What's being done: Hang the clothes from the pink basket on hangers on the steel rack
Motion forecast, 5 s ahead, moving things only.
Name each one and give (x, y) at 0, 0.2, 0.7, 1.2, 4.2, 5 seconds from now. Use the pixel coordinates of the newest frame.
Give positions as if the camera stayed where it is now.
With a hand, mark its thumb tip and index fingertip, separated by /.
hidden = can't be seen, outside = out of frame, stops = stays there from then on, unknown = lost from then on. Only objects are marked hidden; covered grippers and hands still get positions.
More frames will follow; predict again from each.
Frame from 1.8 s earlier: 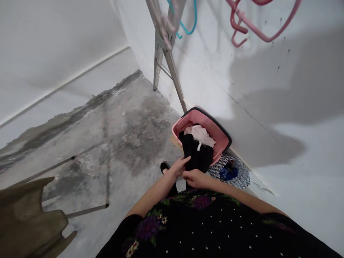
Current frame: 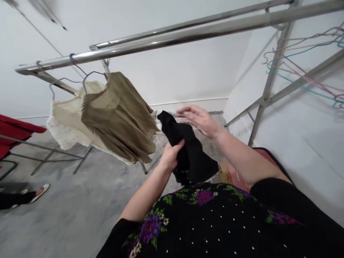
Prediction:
black top with white lace collar: (188, 150) (162, 149) (164, 160) (189, 166) (183, 162) (172, 169)
pale pink wire hanger: (304, 61) (304, 61) (304, 61) (304, 61) hidden (203, 156)
left hand: (184, 141)/(183, 137) (153, 134)/(157, 133) (151, 149)/(155, 151) (182, 166)/(180, 163) (174, 150)/(175, 146) (203, 153)/(204, 144)
right hand: (189, 115)/(186, 114) (187, 149)/(184, 140) (178, 142)/(179, 146) (175, 147)/(180, 151) unknown

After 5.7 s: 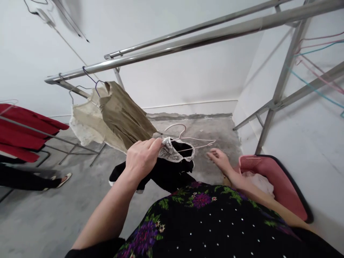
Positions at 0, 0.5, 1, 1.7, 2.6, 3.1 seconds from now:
black top with white lace collar: (164, 171) (165, 171) (169, 170) (169, 169) (182, 166) (180, 167)
pale pink wire hanger: (183, 142) (164, 148) (158, 149) (166, 150) (177, 146) (177, 143)
left hand: (160, 145)/(158, 148) (143, 156)/(146, 156) (145, 158)/(147, 158) (149, 159)/(153, 157) (156, 157)/(154, 157) (152, 152)/(152, 153)
right hand: (209, 151)/(211, 151) (197, 146)/(200, 149) (189, 172)/(189, 175) (186, 147)/(182, 146) (203, 144)/(199, 142) (204, 145)/(201, 145)

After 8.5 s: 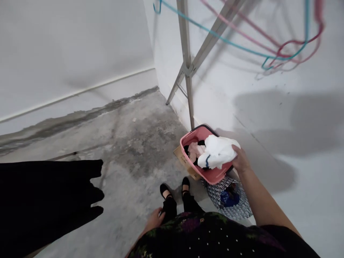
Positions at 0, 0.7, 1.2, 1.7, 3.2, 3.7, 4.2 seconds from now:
white top with blue trim: (218, 152) (210, 188) outside outside hidden outside hidden
turquoise wire hanger: (253, 32) (253, 32) (253, 32) (253, 32) outside (182, 100) (168, 181)
right hand: (231, 146)/(225, 142) (236, 155)/(212, 154) outside/(152, 228) unknown

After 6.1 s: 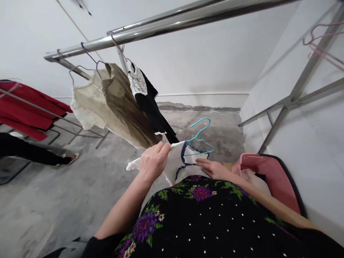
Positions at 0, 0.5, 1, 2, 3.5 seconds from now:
white top with blue trim: (175, 165) (170, 166) (177, 169) (180, 175) (206, 175)
turquoise wire hanger: (192, 145) (176, 146) (179, 150) (174, 154) (203, 150)
left hand: (170, 148)/(168, 149) (150, 155)/(151, 153) (159, 159)/(159, 158) (153, 163)/(157, 161) (168, 146)/(170, 146)
right hand: (203, 168)/(196, 164) (206, 157)/(205, 160) (204, 161)/(203, 164) (198, 154)/(192, 153) (231, 167)/(227, 171)

